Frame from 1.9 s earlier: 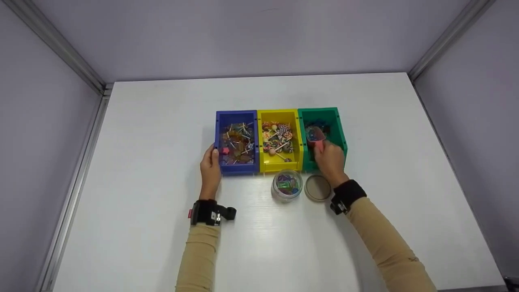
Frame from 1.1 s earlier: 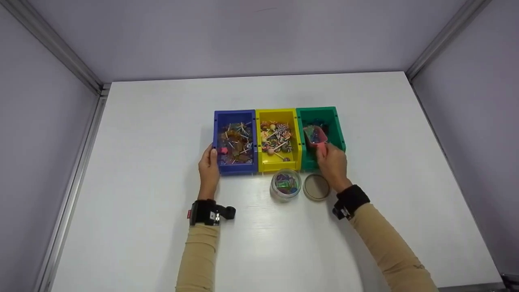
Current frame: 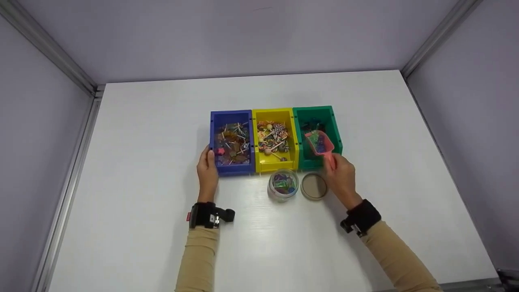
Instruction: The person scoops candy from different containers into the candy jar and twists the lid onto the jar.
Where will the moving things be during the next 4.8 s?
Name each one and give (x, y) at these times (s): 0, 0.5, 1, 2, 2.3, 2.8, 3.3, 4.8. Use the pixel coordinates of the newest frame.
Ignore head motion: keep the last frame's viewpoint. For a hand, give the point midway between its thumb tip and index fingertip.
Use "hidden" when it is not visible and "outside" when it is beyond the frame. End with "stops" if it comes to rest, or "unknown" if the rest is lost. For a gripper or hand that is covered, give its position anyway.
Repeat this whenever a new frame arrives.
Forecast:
pink plastic scoop: (320, 144) (325, 150) (326, 157) (323, 169) (321, 173) (314, 179) (310, 185) (306, 187)
left hand: (212, 147) (211, 146) (218, 150) (276, 175) (280, 178) (281, 181) stops
right hand: (327, 157) (333, 163) (334, 169) (335, 182) (333, 184) (327, 190) (323, 195) (318, 194)

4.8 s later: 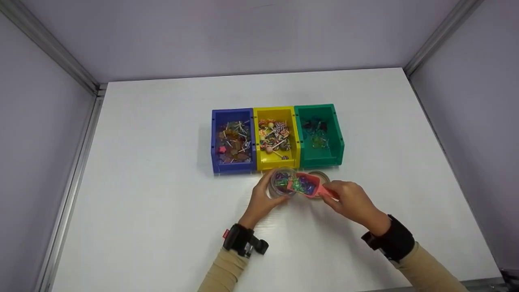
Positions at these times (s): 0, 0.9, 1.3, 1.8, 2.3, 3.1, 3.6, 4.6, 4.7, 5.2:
pink plastic scoop: (307, 185) (306, 184) (305, 184) (306, 184) (308, 185) (317, 183) (323, 181) (331, 170) (332, 168) (334, 162)
left hand: (284, 180) (284, 180) (284, 180) (284, 180) (283, 180) (263, 170) (230, 160) (214, 146) stops
right hand: (320, 192) (319, 191) (319, 192) (320, 192) (324, 192) (333, 190) (338, 189) (343, 178) (344, 176) (345, 169)

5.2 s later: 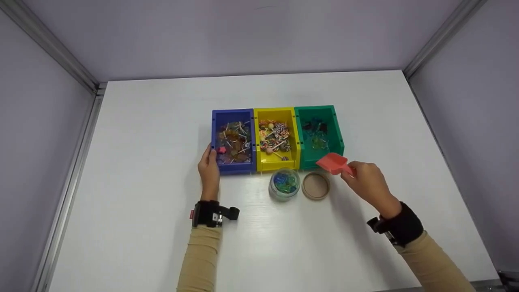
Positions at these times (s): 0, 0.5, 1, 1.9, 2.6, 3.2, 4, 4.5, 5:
pink plastic scoop: (334, 164) (331, 159) (330, 156) (324, 153) (322, 152) (321, 150) (321, 145) (322, 141) (322, 138)
right hand: (344, 170) (341, 166) (337, 162) (330, 150) (327, 148) (326, 149) (330, 147) (328, 147) (325, 147)

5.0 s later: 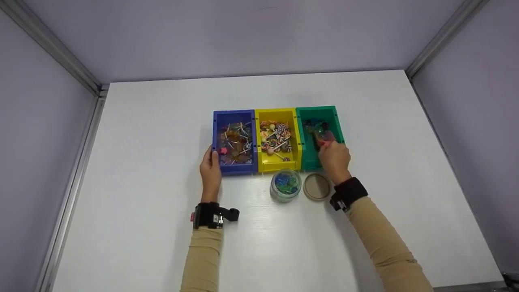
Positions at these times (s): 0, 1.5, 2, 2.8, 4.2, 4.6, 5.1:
pink plastic scoop: (324, 139) (323, 135) (323, 134) (324, 137) (327, 147) (327, 154) (323, 163)
right hand: (327, 148) (325, 144) (326, 144) (326, 147) (334, 160) (335, 166) (334, 175)

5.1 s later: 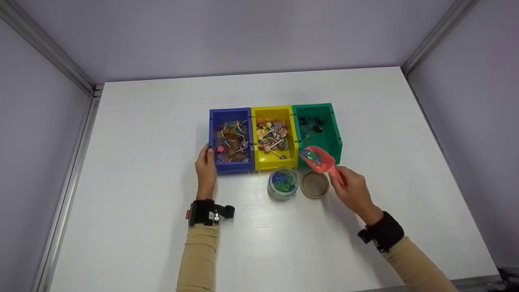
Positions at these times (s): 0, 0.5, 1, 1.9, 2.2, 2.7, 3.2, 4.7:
pink plastic scoop: (319, 161) (314, 173) (310, 181) stops
right hand: (331, 172) (328, 183) (324, 190) (321, 191) (320, 190) stops

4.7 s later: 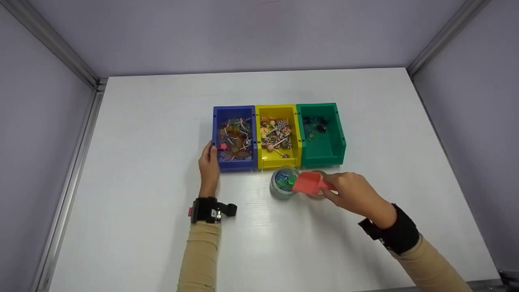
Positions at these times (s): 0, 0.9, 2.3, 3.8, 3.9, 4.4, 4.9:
pink plastic scoop: (310, 182) (325, 172) (327, 151) (321, 146) (321, 145) (319, 143) (317, 139)
right hand: (322, 186) (340, 179) (337, 157) (332, 151) (331, 150) (330, 149) (324, 147)

